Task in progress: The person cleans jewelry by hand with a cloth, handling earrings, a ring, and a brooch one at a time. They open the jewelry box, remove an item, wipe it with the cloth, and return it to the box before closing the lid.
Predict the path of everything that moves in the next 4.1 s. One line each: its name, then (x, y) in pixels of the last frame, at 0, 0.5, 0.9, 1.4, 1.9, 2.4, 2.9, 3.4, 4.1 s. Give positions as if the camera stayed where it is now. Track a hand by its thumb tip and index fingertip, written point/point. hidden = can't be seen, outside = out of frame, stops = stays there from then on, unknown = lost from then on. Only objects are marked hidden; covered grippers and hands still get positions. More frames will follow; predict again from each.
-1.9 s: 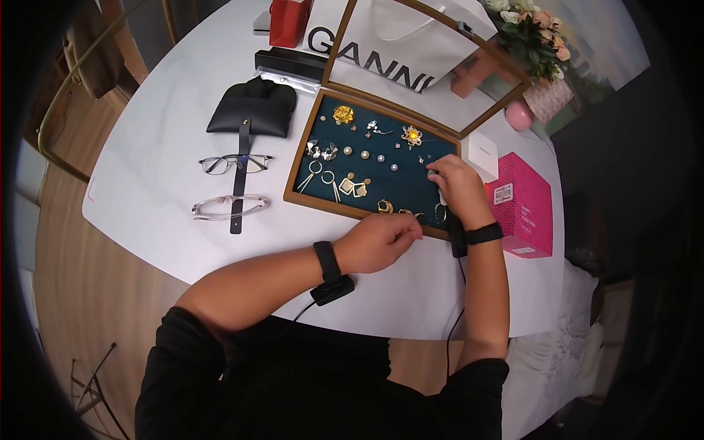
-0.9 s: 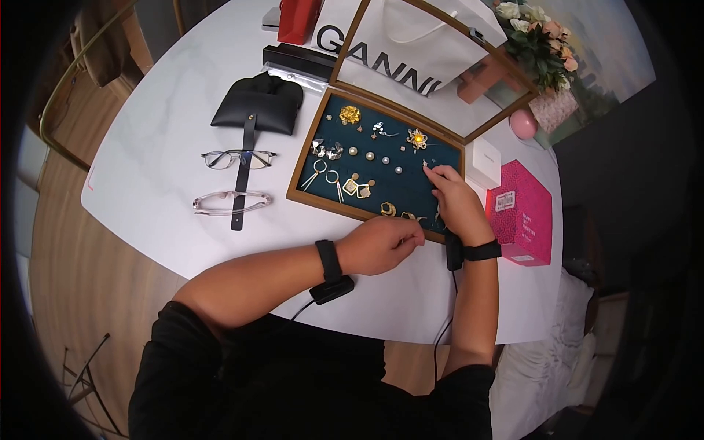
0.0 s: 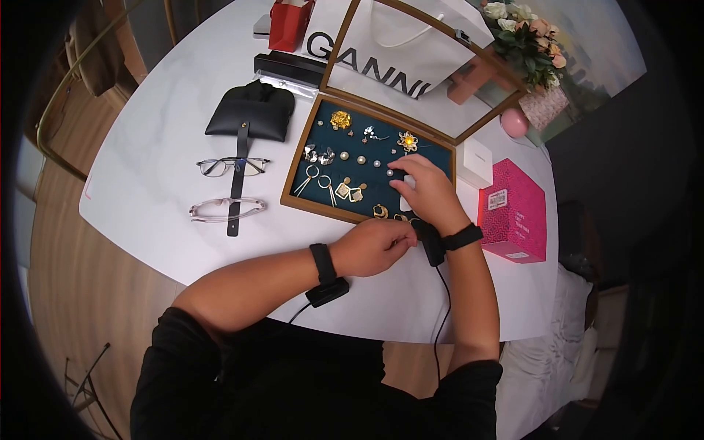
white cleaning cloth: (406, 196) (408, 183) (435, 243) (428, 239) (415, 230) (422, 230) (415, 237) (422, 236) (425, 241)
small white pearl earring: (389, 173) (400, 163) (417, 222) (415, 221) (412, 220) (410, 219) hidden hidden hidden
left hand: (408, 245)/(409, 244) (410, 242)/(411, 240) (413, 227)/(413, 231) (408, 234)/(407, 243) (401, 223)/(407, 231) (404, 217)/(408, 230) (400, 226)/(410, 234) (408, 226)/(409, 241) (408, 230)/(412, 241)
right hand: (396, 182)/(395, 167) (405, 166)/(404, 159) (420, 226)/(421, 216) (422, 232)/(426, 214) (411, 228)/(413, 213) (420, 226)/(422, 214) (413, 233)/(413, 219) (421, 233)/(421, 219) (428, 237)/(424, 226)

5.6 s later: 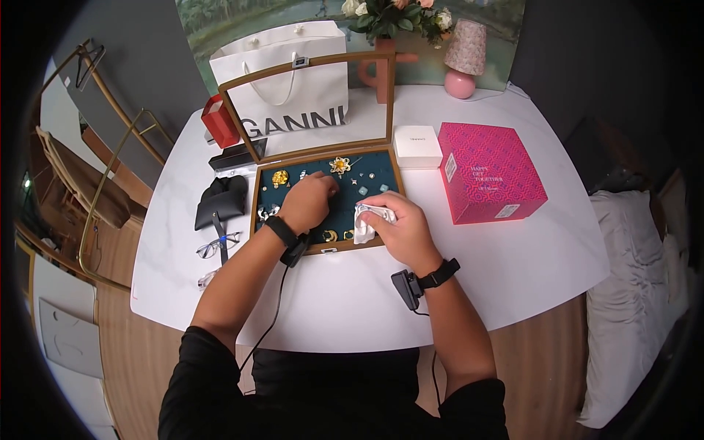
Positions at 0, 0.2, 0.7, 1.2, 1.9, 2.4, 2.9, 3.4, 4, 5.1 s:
white cleaning cloth: (370, 221) (369, 221) (369, 222) (369, 221) (354, 229) (335, 255) (339, 247) (344, 247) (341, 257) (339, 262)
white pearl earring: hidden hidden hidden hidden (332, 213) (320, 242) (330, 242) (315, 220) (298, 195) (319, 197)
left hand: (328, 193)/(334, 191) (331, 193)/(336, 190) (331, 199)/(334, 193) (309, 198)/(311, 195) (329, 220)/(334, 207) (319, 249)/(320, 234) (325, 254)/(323, 238) (330, 258)/(326, 234) (301, 202)/(297, 192) (304, 206)/(308, 193)
right hand: (366, 216)/(364, 206) (365, 216)/(364, 206) (365, 217)/(363, 207) (365, 216)/(364, 206) (354, 218)/(352, 210) (332, 244)/(327, 238) (336, 241)/(332, 223) (335, 243)/(337, 225) (328, 258)/(328, 246) unknown

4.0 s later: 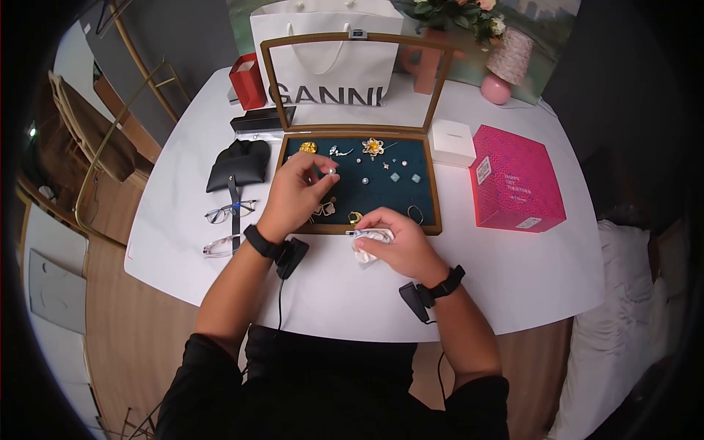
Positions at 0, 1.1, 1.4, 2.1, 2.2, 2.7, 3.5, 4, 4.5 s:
white pearl earring: (332, 172) (349, 177) stops
gold-rimmed pearl earring: hidden hidden hidden (344, 223) (344, 229) (346, 236) (352, 242) stops
left hand: (335, 179)/(333, 167) (332, 183)/(339, 170) (325, 182)/(328, 175) (345, 232)/(350, 216) (344, 238)/(350, 222) (347, 242)/(356, 230) (357, 250)/(360, 240) (360, 258)/(359, 245) (359, 252)/(356, 239)

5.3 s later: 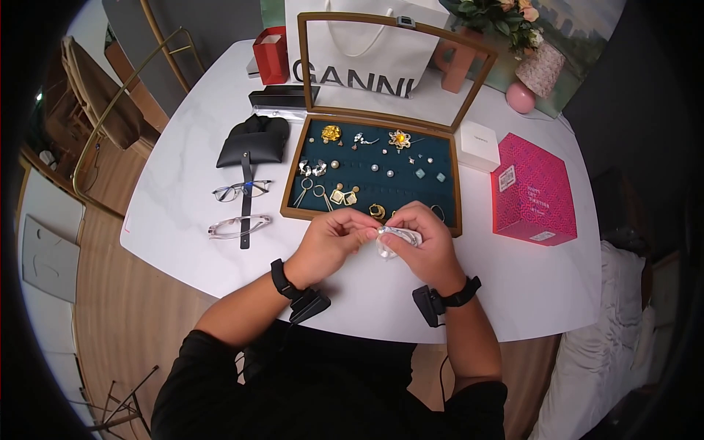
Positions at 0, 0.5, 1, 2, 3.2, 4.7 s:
white cleaning cloth: (397, 241) (400, 241) (399, 239) (387, 260) (382, 264) (395, 241)
gold-rimmed pearl earring: (380, 232) (381, 236) (381, 232) (344, 144) (359, 164) (359, 166)
gold-rimmed pearl earring: (334, 165) (334, 165) (334, 165) hidden hidden (374, 227)
left hand: (372, 234)/(377, 226) (374, 240)/(379, 231) (373, 239)/(376, 230) (348, 150)/(349, 143) (357, 169)/(358, 162) (370, 232)/(381, 218)
right hand: (384, 237)/(391, 228) (388, 234)/(394, 224) (388, 233)/(395, 223) (375, 256)/(381, 247) (372, 267)/(376, 255) (392, 227)/(394, 214)

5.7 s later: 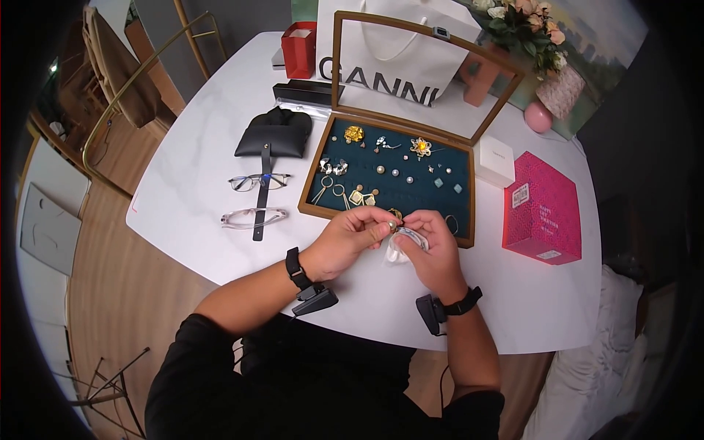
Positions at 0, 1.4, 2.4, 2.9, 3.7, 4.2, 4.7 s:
white cleaning cloth: (405, 244) (407, 253) (396, 264) (396, 266) (393, 269) (410, 249) (405, 245)
gold-rimmed pearl earring: (392, 225) (378, 208) (369, 177) (366, 166) stops
silver petal earring: (340, 167) (340, 167) hidden hidden hidden (385, 230) (384, 234)
left hand: (386, 228)/(396, 222) (373, 213)/(375, 206) (364, 163)/(364, 159) (360, 169)/(364, 165) (341, 163)/(346, 152) (384, 240)/(393, 225) (380, 247)/(392, 230)
right hand: (396, 240)/(405, 221) (393, 245)/(401, 234) (383, 261)/(389, 249) (382, 263)/(387, 252) (379, 266)/(384, 254) (395, 244)/(405, 230) (391, 241)/(401, 232)

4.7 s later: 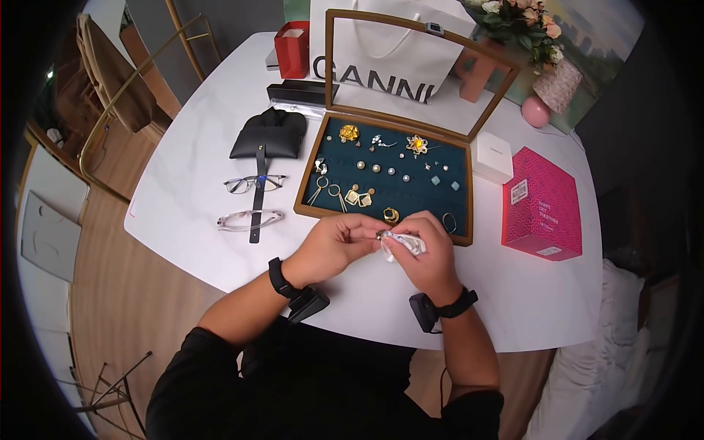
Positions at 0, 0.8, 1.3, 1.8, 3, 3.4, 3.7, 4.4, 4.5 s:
white cleaning cloth: (403, 245) (401, 246) (404, 240) (399, 244) (403, 245) (396, 245) (401, 243) (386, 252) (387, 252)
left hand: (377, 247)/(389, 230) (378, 249)/(389, 239) (377, 238)/(386, 225) (376, 231)/(389, 227) (372, 226)/(385, 225) (376, 231)/(388, 230) (375, 229)/(387, 229) (373, 223)/(390, 232) (373, 223)/(390, 232)
right hand: (389, 241)/(398, 231) (388, 242)/(396, 233) (395, 236)/(402, 227) (389, 241)/(395, 232) (395, 242)/(398, 234) (389, 242)/(393, 233) (394, 239)/(396, 230) (384, 249)/(383, 241) (384, 248)/(383, 240)

